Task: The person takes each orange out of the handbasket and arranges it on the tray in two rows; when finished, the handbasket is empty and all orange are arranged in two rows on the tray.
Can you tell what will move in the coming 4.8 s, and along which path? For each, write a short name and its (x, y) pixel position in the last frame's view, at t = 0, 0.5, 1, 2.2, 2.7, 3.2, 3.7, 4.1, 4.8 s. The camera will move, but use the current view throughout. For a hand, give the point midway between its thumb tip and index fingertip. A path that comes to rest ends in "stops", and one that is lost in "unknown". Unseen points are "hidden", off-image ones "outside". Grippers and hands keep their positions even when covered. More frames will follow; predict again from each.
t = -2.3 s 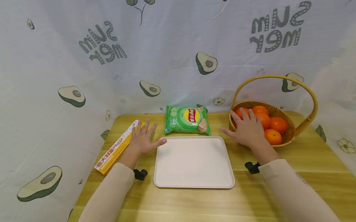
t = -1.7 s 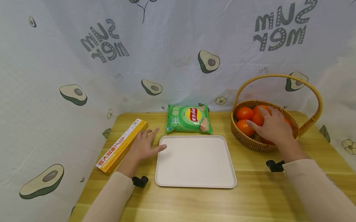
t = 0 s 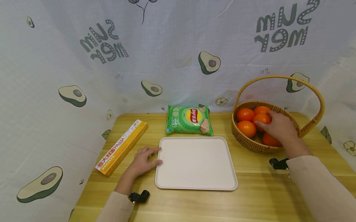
orange: (263, 121) (263, 120) (263, 114) (230, 122) (204, 132) (183, 140) (170, 141) (167, 141) (166, 141)
right hand: (270, 117) (270, 117) (270, 110) (237, 121) (210, 133) (189, 142) (176, 142) (173, 142) (171, 141)

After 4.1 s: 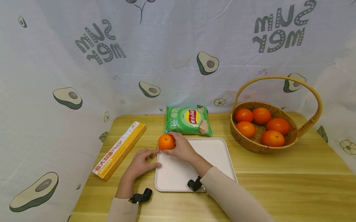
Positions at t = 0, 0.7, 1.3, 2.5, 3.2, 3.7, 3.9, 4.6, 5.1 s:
orange: (245, 129) (245, 129) (245, 129) (245, 129) (245, 129) (246, 129) (246, 129) (247, 127) (245, 120)
right hand: (172, 143) (171, 143) (185, 133) (250, 127) (252, 130) (252, 131) (251, 130) (253, 128) (254, 120)

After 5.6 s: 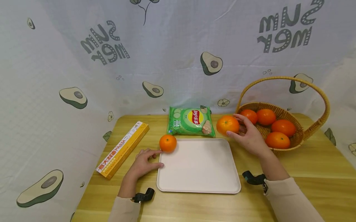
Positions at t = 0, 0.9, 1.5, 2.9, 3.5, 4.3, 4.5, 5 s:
orange: (228, 125) (198, 140) (196, 142) stops
right hand: (237, 124) (207, 138) (205, 141) (224, 133) (261, 135) (281, 139) stops

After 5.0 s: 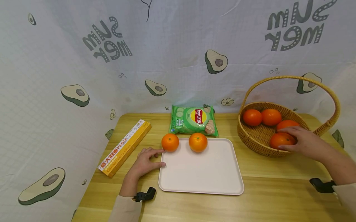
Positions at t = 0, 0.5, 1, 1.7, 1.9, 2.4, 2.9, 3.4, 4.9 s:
orange: (283, 141) (282, 141) (282, 141) (279, 135) (271, 133) (252, 135) (236, 140) (227, 143) (225, 143)
right hand: (286, 142) (287, 142) (287, 142) (284, 137) (278, 135) (257, 137) (240, 142) (232, 144) (234, 139)

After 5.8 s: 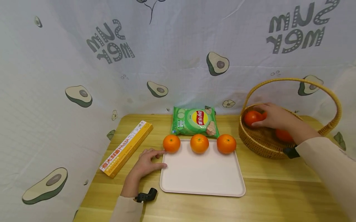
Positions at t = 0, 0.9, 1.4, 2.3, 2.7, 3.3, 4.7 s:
orange: (253, 119) (253, 119) (253, 118) (254, 118) (254, 118) (251, 123) (218, 146)
right hand: (260, 117) (259, 118) (259, 118) (260, 117) (262, 118) (259, 125) (220, 149)

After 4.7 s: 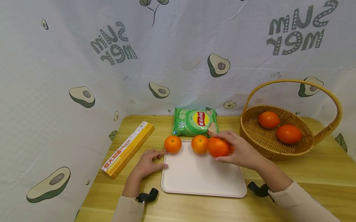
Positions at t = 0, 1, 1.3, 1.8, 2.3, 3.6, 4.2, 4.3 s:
orange: (219, 147) (190, 162) (184, 168) (173, 176) (169, 180) stops
right hand: (221, 150) (195, 164) (188, 170) (177, 179) (173, 183) (231, 136) (286, 124) (290, 124)

